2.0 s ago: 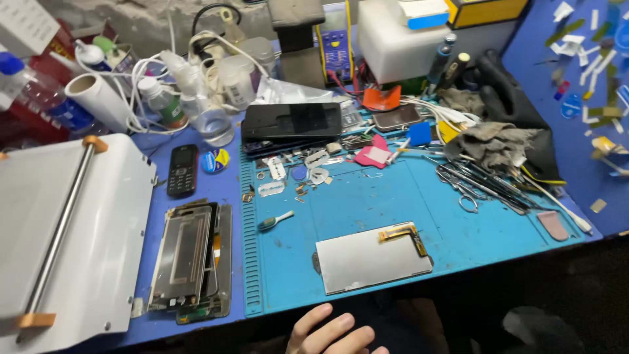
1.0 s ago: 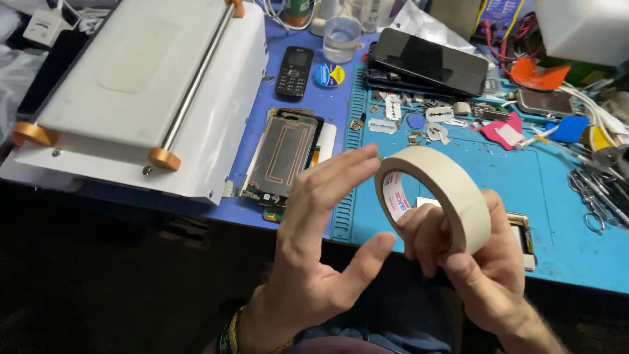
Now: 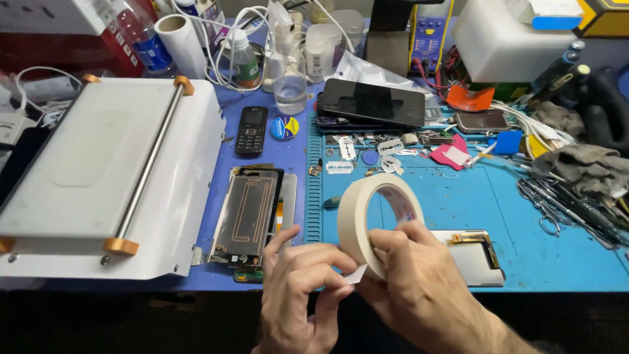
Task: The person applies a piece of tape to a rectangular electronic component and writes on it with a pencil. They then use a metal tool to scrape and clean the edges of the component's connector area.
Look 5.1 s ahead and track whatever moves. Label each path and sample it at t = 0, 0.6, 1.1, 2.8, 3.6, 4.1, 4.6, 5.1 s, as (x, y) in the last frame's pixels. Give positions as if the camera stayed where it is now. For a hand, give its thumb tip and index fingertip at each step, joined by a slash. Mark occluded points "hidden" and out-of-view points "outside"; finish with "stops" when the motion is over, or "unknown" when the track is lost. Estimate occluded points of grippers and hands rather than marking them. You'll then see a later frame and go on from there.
roll of masking tape: (379, 221) (389, 223) (406, 231) hidden hidden hidden hidden hidden
small piece of masking tape: (356, 274) (351, 277) (341, 285) hidden (362, 275) (376, 287) (391, 301) (395, 295)
left hand: (336, 282)/(339, 281) (337, 276)/(333, 278) (359, 280)/(337, 250) (348, 270)/(347, 269) (364, 282)/(370, 262) (422, 325)/(415, 290) (403, 313)/(398, 273) (386, 290)/(381, 251)
right hand: (362, 265)/(371, 247) (367, 274)/(353, 262) (366, 280)/(353, 257) unknown

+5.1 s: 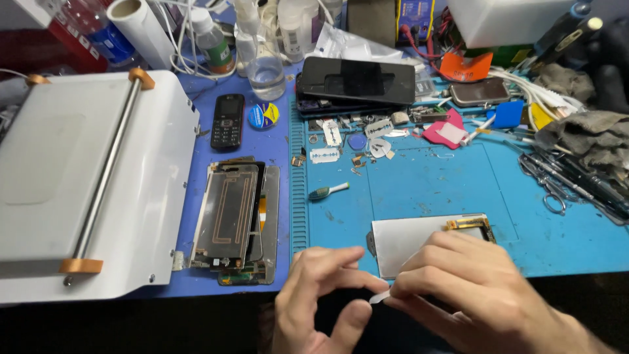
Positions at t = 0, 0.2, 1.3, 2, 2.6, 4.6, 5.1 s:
small piece of masking tape: (379, 297) (470, 290) (429, 255) (432, 251) (415, 247) stops
left hand: (364, 301)/(362, 251) (352, 271)/(373, 254) (444, 299)/(428, 252) (446, 292)/(436, 249) (468, 316)/(448, 251) (429, 294)/(420, 258) (415, 290)/(405, 256)
right hand: (393, 298)/(400, 290) (477, 282)/(488, 292) (436, 247)/(441, 250) (465, 278)/(448, 234) (566, 224)/(567, 201) unknown

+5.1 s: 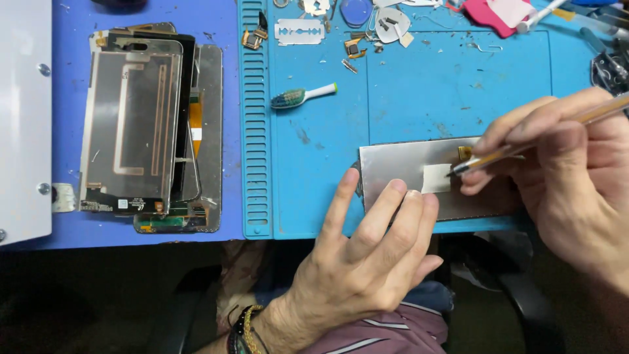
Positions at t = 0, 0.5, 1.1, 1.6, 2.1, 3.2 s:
orange striped pen: (541, 138) (494, 159) (482, 164) (483, 161) (483, 161) (490, 161)
left hand: (444, 256)/(432, 202) (411, 212)/(419, 189) (413, 202)/(417, 187) (412, 206)/(417, 187) stops
right hand: (555, 130)/(524, 133) (448, 164)/(476, 158) (439, 164)/(451, 170) (437, 158)/(453, 167) (442, 157)/(451, 168) (448, 157)/(458, 169)

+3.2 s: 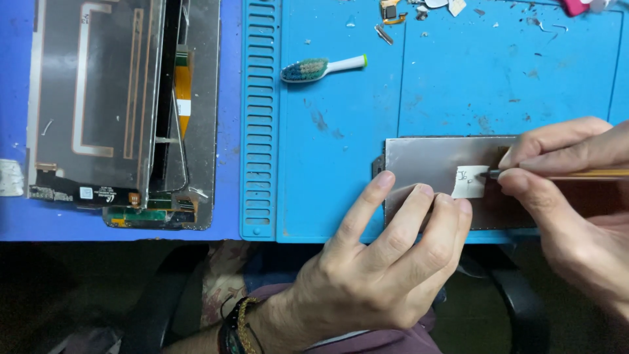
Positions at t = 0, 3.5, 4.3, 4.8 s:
orange striped pen: (560, 174) outside stops
left hand: (460, 229)/(468, 204) (537, 329)/(548, 297) outside/(547, 326) outside
right hand: (499, 160)/(509, 175) outside outside outside

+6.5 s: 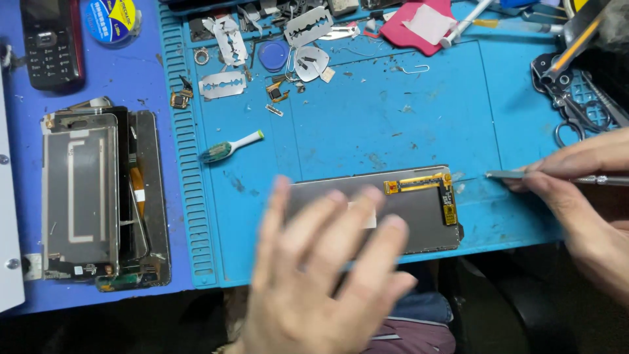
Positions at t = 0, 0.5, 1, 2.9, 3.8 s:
metal scalpel: (555, 178) (521, 171) (533, 259) (555, 182) (520, 193)
left hand: (418, 276)/(399, 226) (448, 205)/(443, 197) (464, 239)/(450, 227) unknown
right hand: (528, 169)/(533, 176) (515, 178)/(501, 171) (552, 242)/(513, 228) (524, 177)/(526, 174) (534, 199)/(526, 187)

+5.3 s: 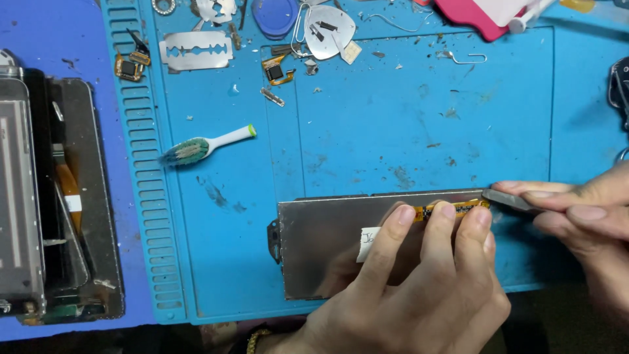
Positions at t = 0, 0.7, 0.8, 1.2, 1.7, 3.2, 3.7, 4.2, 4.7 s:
metal scalpel: (550, 212) (551, 204) (550, 208) (557, 213) (554, 232) (553, 206) (553, 206) (553, 215) (558, 218)
left hand: (490, 240)/(479, 240) (486, 233)/(475, 239) (485, 231)/(477, 240) (492, 253)/(488, 238) (493, 253)/(490, 239) (476, 257)/(476, 235) (477, 259)/(478, 234) (483, 263)/(480, 239) (485, 259)/(478, 252)
right hand: (552, 215)/(545, 205) (545, 201)/(530, 199) (543, 207)/(530, 202) (535, 209)/(548, 209) (525, 207)/(501, 210) (529, 198)/(513, 197) (534, 195)/(516, 195) (525, 196)/(520, 202) (519, 194)/(523, 216)

